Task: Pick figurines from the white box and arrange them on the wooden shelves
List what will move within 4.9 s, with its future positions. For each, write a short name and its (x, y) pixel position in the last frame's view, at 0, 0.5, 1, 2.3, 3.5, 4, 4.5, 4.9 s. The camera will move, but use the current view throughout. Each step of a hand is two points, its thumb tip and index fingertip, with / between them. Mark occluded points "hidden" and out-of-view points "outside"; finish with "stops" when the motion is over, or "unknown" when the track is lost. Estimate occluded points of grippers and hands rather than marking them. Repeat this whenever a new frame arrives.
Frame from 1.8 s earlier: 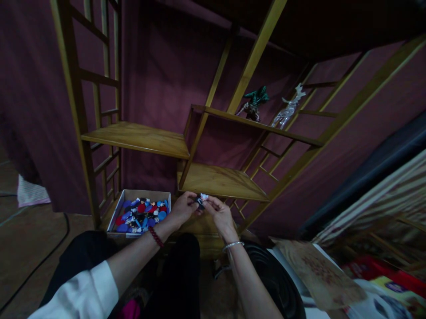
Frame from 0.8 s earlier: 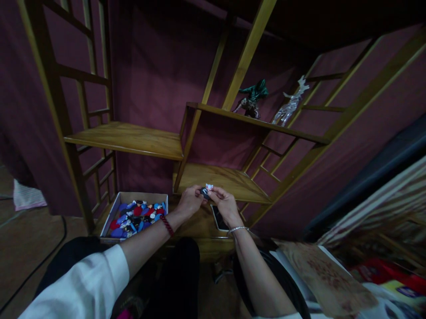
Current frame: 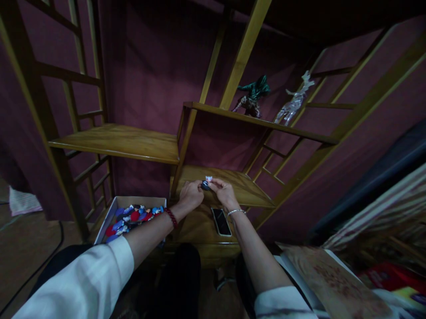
small white-headed figurine with blue base: (206, 183) (203, 175) (201, 171) (195, 166) stops
left hand: (199, 189)/(204, 184) (202, 188)/(203, 181) (204, 185)/(199, 175) (201, 177)/(194, 171) stops
right hand: (207, 183)/(207, 181) (204, 176)/(203, 174) (201, 172)/(200, 169) (196, 167)/(195, 165) stops

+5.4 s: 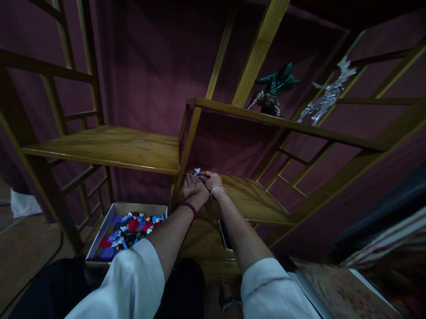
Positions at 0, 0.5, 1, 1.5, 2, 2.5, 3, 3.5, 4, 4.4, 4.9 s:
left hand: (201, 184)/(196, 176) (201, 182)/(196, 174) (205, 189)/(207, 185) (202, 207)/(203, 196) (185, 222)/(189, 211) (158, 248)/(164, 235) (133, 255)/(140, 246) (114, 259)/(119, 257) (114, 257)/(116, 257) (115, 258)/(121, 250) (114, 255)/(121, 248)
right hand: (201, 177)/(199, 173) (202, 178)/(199, 174) (206, 184)/(200, 180) (202, 196)/(197, 192) (187, 210)/(183, 202) (164, 239)/(159, 227) (141, 248)/(137, 244) (135, 253)/(130, 251) (135, 253)/(135, 262) (136, 254)/(135, 256) (146, 250)/(144, 247)

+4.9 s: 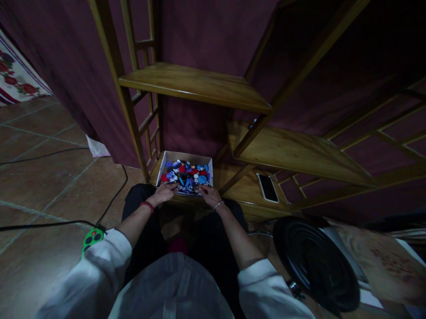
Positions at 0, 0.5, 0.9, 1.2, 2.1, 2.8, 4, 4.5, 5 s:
left hand: (177, 188)/(179, 185) (177, 186)/(181, 185) (179, 187)/(181, 186) (178, 187)/(181, 186) (178, 187)/(181, 187) (180, 187)/(182, 187) (181, 188)/(184, 185) (185, 187)/(186, 180) (182, 187)/(188, 179)
right hand: (200, 190)/(197, 188) (193, 190)/(190, 189) (192, 192)/(189, 190) (192, 193)/(190, 189) (194, 185)/(192, 185) (193, 184)/(191, 185) (191, 190)/(189, 187) (192, 189)/(193, 182) (191, 189)/(192, 180)

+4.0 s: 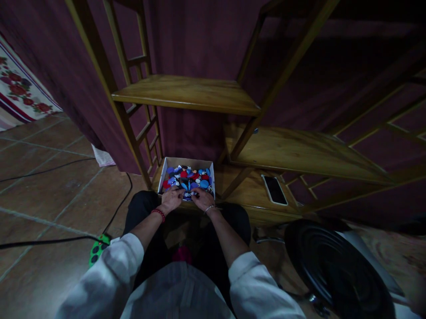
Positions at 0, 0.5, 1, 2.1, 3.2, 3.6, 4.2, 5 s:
left hand: (182, 194)/(185, 191) (186, 193)/(187, 186) (183, 193)/(190, 184) (187, 192)/(192, 188) (194, 185)/(201, 180) (188, 182)/(192, 175) (182, 185)/(185, 178) (183, 194)/(188, 188)

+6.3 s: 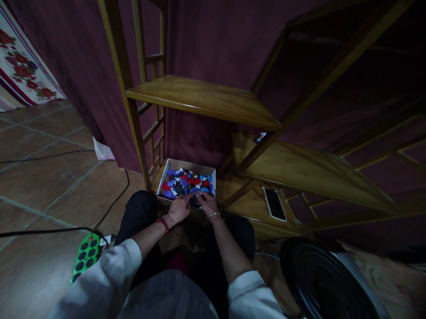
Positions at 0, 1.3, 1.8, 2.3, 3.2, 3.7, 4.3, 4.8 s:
left hand: (187, 204)/(194, 195) (189, 201)/(194, 190) (188, 203)/(195, 194) (178, 200)/(185, 196) (176, 191)/(181, 189) (181, 194)/(183, 195) (188, 198)/(191, 198) (186, 196)/(188, 197)

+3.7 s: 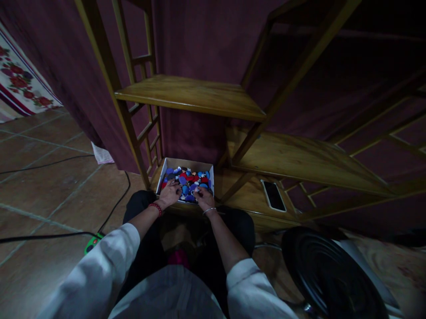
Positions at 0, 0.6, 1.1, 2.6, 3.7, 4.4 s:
left hand: (180, 191)/(182, 192) (187, 195)/(190, 195) (185, 193)/(187, 194) (181, 188)/(184, 184) unknown

